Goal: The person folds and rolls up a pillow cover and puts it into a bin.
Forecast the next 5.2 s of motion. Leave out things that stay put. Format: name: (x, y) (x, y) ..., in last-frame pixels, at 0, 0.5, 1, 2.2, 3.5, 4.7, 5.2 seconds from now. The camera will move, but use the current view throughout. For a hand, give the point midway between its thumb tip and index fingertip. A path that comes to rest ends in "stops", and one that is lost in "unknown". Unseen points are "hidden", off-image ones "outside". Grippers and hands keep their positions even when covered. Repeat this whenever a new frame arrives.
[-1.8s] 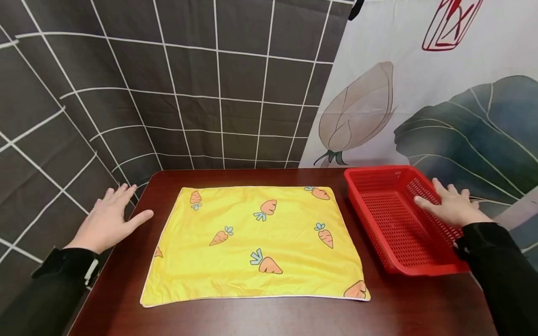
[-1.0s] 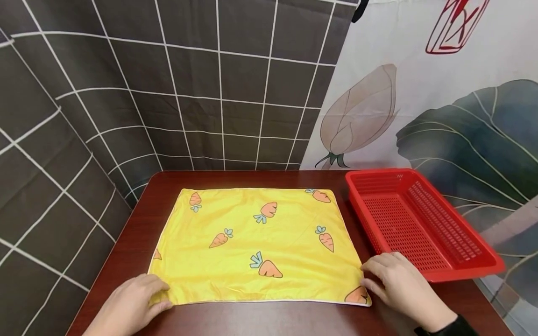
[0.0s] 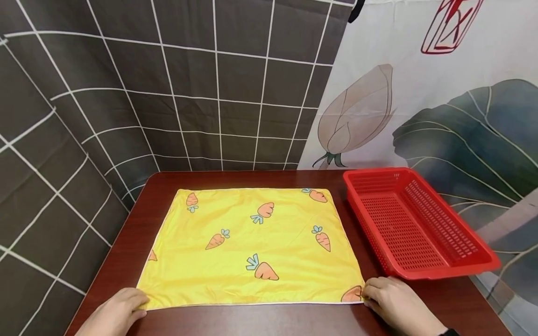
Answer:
yellow carrot-print pillow cover: (253, 245) (252, 245) (252, 244) (244, 256) (241, 239) stops
left hand: (148, 312) (146, 310) (146, 301) (117, 303) (148, 209) (160, 217) (167, 224)
right hand: (369, 303) (361, 302) (363, 300) (373, 313) (343, 204) (336, 209) (330, 217)

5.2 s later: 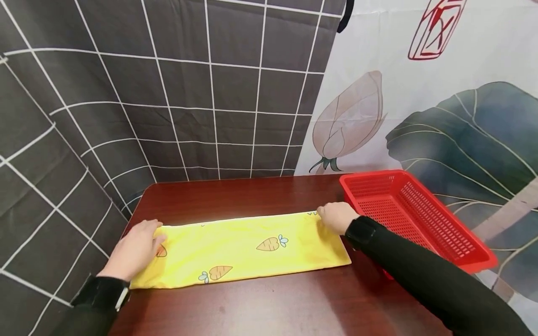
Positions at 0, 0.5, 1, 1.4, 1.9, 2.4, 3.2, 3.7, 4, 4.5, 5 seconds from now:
yellow carrot-print pillow cover: (240, 249) (240, 248) (239, 249) (239, 249) (239, 249) (239, 248) (239, 248) (240, 245) (239, 242) (239, 239) (239, 235)
left hand: (164, 234) (169, 287) (165, 299) (165, 300) (164, 300) (162, 297) (162, 294) (161, 278) (165, 260) (177, 244) (173, 228)
right hand: (328, 221) (333, 260) (341, 266) (344, 269) (344, 270) (344, 270) (343, 271) (340, 274) (335, 281) (329, 291) (321, 296)

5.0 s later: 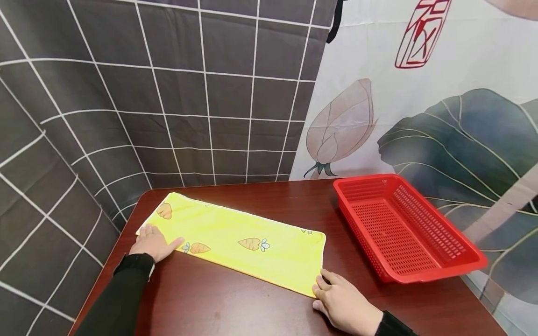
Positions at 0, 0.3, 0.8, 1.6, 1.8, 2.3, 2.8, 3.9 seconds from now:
left hand: (168, 235) (168, 232) (167, 229) (163, 229) (163, 228) (221, 256) (297, 311) (295, 303)
right hand: (317, 300) (314, 304) (309, 307) (301, 320) (299, 322) (304, 302) (321, 261) (322, 269)

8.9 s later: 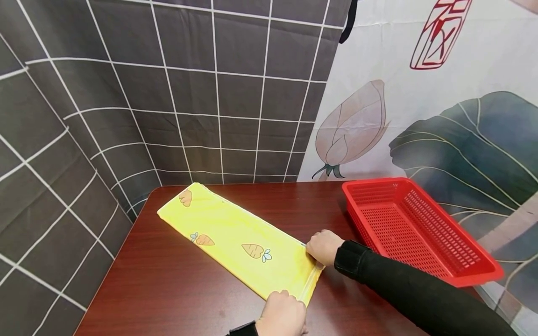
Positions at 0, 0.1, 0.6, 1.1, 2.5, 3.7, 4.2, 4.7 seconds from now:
left hand: (303, 326) (302, 322) (302, 322) (304, 326) (296, 317) (288, 316) (286, 316) (293, 317)
right hand: (321, 265) (321, 265) (320, 267) (321, 270) (327, 279) (317, 265) (315, 259) (313, 259)

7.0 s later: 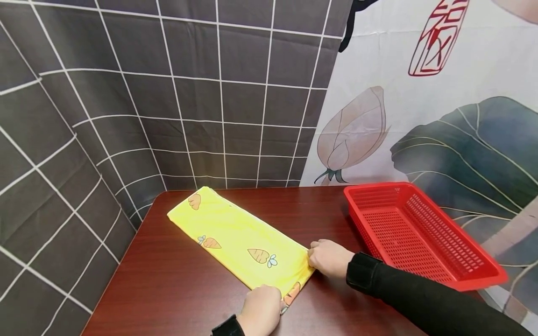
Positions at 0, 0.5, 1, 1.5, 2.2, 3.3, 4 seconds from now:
right hand: (318, 267) (317, 266) (317, 267) (315, 266) (308, 257) (312, 266) (306, 264)

